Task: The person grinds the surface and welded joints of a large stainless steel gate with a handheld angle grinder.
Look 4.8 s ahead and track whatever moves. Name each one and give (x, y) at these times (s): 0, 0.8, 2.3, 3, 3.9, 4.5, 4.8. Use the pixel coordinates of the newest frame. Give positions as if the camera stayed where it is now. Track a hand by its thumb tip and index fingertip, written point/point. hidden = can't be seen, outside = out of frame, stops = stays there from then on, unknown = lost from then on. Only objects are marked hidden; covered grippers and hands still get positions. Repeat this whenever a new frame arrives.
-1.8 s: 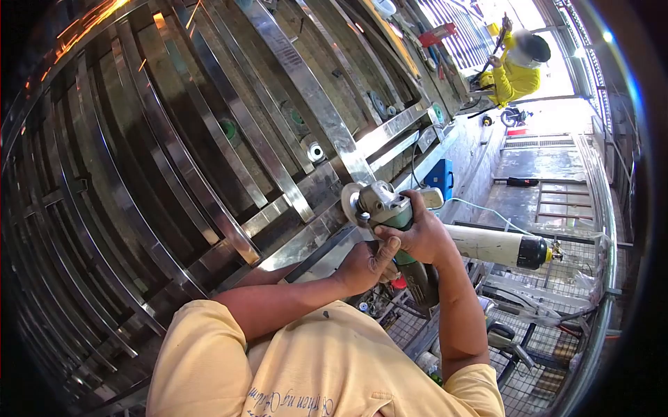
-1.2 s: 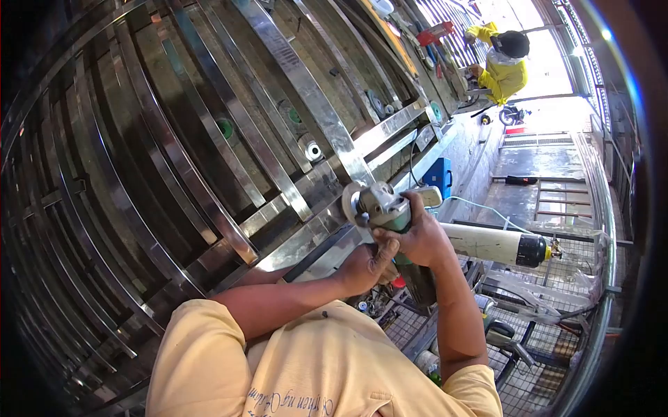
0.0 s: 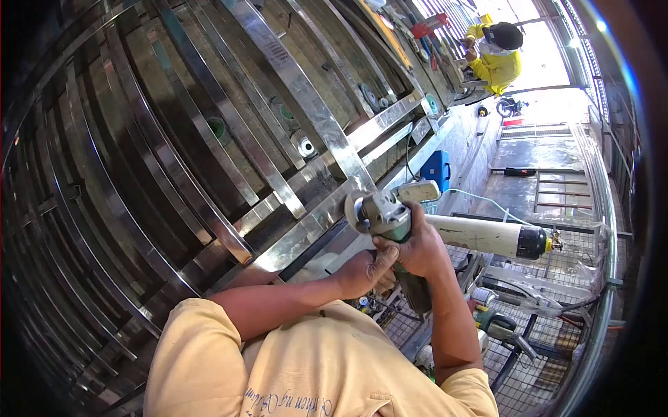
left hand: (394, 248)/(392, 277) (395, 246)/(392, 280) (395, 264)/(382, 271) (391, 249)/(387, 268) (390, 242)/(391, 273) (390, 239)/(391, 271) (395, 245)/(394, 277)

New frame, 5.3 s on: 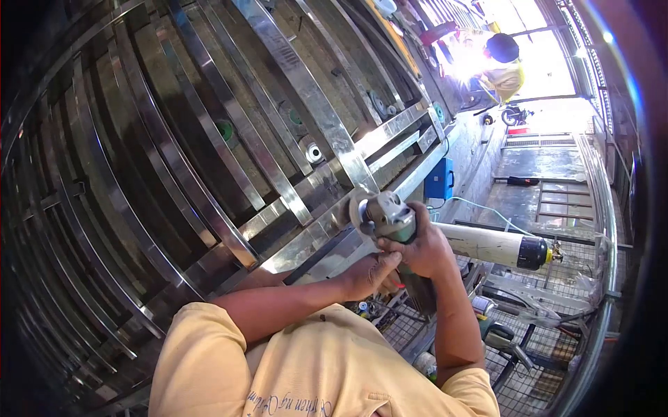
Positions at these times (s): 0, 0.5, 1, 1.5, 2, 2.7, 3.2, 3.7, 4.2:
green angle grinder: (400, 244) (397, 242) (397, 240) (398, 242) (395, 243) (446, 297) (463, 340) (447, 354) (448, 337)
left hand: (397, 254)/(397, 282) (393, 254)/(393, 282) (394, 254)/(395, 277) (394, 251)/(395, 276) (394, 255)/(393, 278) (387, 298)/(385, 285) (347, 290)/(346, 276) (344, 351)/(342, 339) (419, 367)/(420, 341)
right hand: (382, 245)/(412, 208) (380, 247)/(406, 206) (379, 246)/(405, 203) (380, 243)/(406, 201) (378, 245)/(404, 203) (461, 296)/(458, 266) (478, 348)/(478, 321) (464, 358)/(460, 338) (463, 350)/(453, 324)

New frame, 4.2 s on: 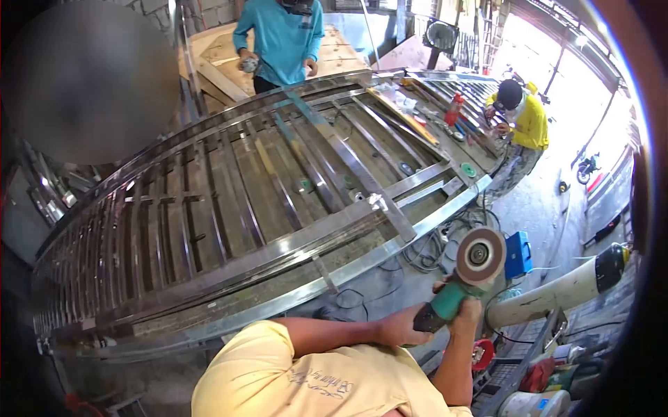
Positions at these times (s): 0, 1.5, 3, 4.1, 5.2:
green angle grinder: (455, 292) (420, 191) stops
left hand: (430, 338)/(433, 314) (429, 254)/(414, 240) (430, 244)/(414, 244) (439, 243)/(416, 233) (430, 245)/(415, 244)
right hand: (472, 298)/(456, 276) (422, 197)/(421, 201) (425, 200)/(425, 199) (442, 202)/(443, 200) (444, 186)/(442, 182)

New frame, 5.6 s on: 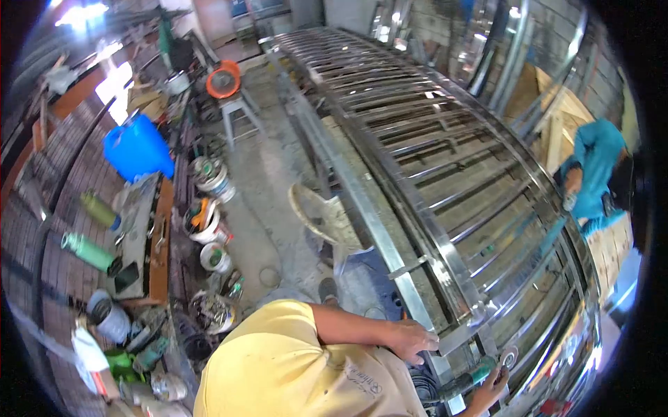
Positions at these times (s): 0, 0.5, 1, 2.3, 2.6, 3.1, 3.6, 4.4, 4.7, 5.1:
large stainless steel gate: (444, 151) (444, 151) (444, 151) (444, 151) (444, 151) (444, 151) (444, 151) (308, 37) (314, 38) (314, 39)
left hand: (418, 362)/(433, 347) (348, 300)/(354, 290) (146, 169)/(157, 164) (226, 167)/(225, 171) (232, 132)/(231, 134) (254, 75)/(255, 77) (258, 69)/(258, 69) (276, 47)/(277, 48) (277, 50)/(279, 52) (277, 52)/(279, 54)
right hand: (499, 365)/(503, 366) (453, 284)/(463, 277) (276, 185)/(283, 176) (267, 93)/(275, 94) (257, 73)/(264, 74) (275, 60)/(280, 58) (272, 52)/(276, 51) (280, 42)/(284, 41) (284, 42)/(286, 49) (284, 42)/(284, 48)

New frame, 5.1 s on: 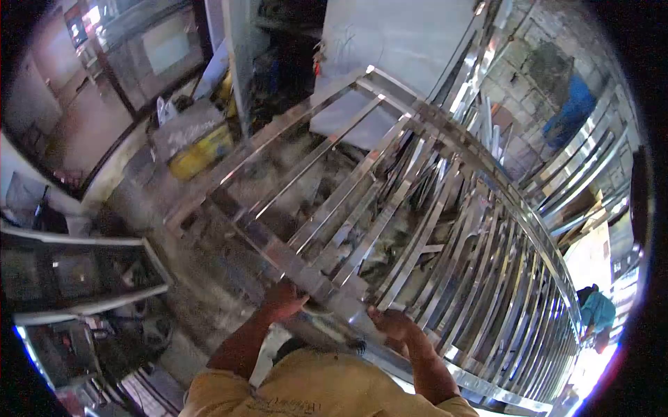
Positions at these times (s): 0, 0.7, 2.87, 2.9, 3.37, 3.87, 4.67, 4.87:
large stainless steel gate: (454, 255) (431, 246) hidden hidden hidden (500, 325) stops
short stainless steel bar: hidden (255, 306) hidden hidden hidden (367, 163) (421, 246) (453, 277)
left hand: (306, 299)/(296, 284) (237, 331)/(230, 317) unknown

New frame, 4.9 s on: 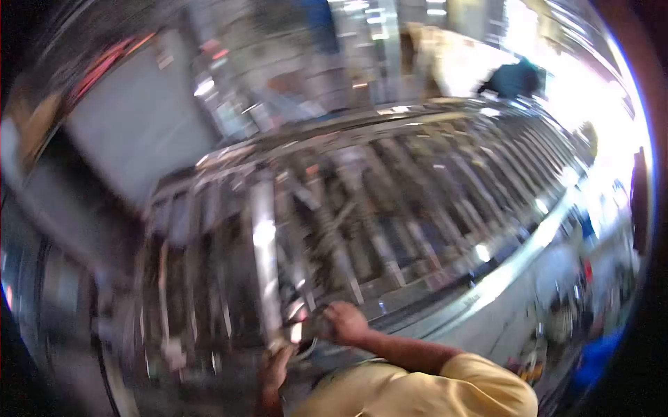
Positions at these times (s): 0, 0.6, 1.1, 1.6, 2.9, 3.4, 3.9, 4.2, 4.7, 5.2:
short stainless steel bar: (266, 261) (403, 278) (511, 289) (456, 371) hidden hidden hidden hidden hidden hidden
left hand: (289, 349)/(291, 345) (376, 358)/(366, 350) (380, 345)/(369, 333) (379, 344)/(365, 336) (380, 342)/(364, 337) (380, 340)/(363, 339) (378, 340)/(362, 338) (379, 339)/(364, 341) (376, 341)/(364, 339) (383, 341)/(370, 340)
right hand: (320, 332)/(325, 311) (392, 321)/(384, 312) (509, 289)/(502, 288) (452, 373)/(449, 375) (444, 342)/(444, 343) (419, 357)/(417, 354) (411, 357)/(411, 357) (410, 355)/(410, 356) (413, 355)/(414, 355) (437, 375)/(436, 377)

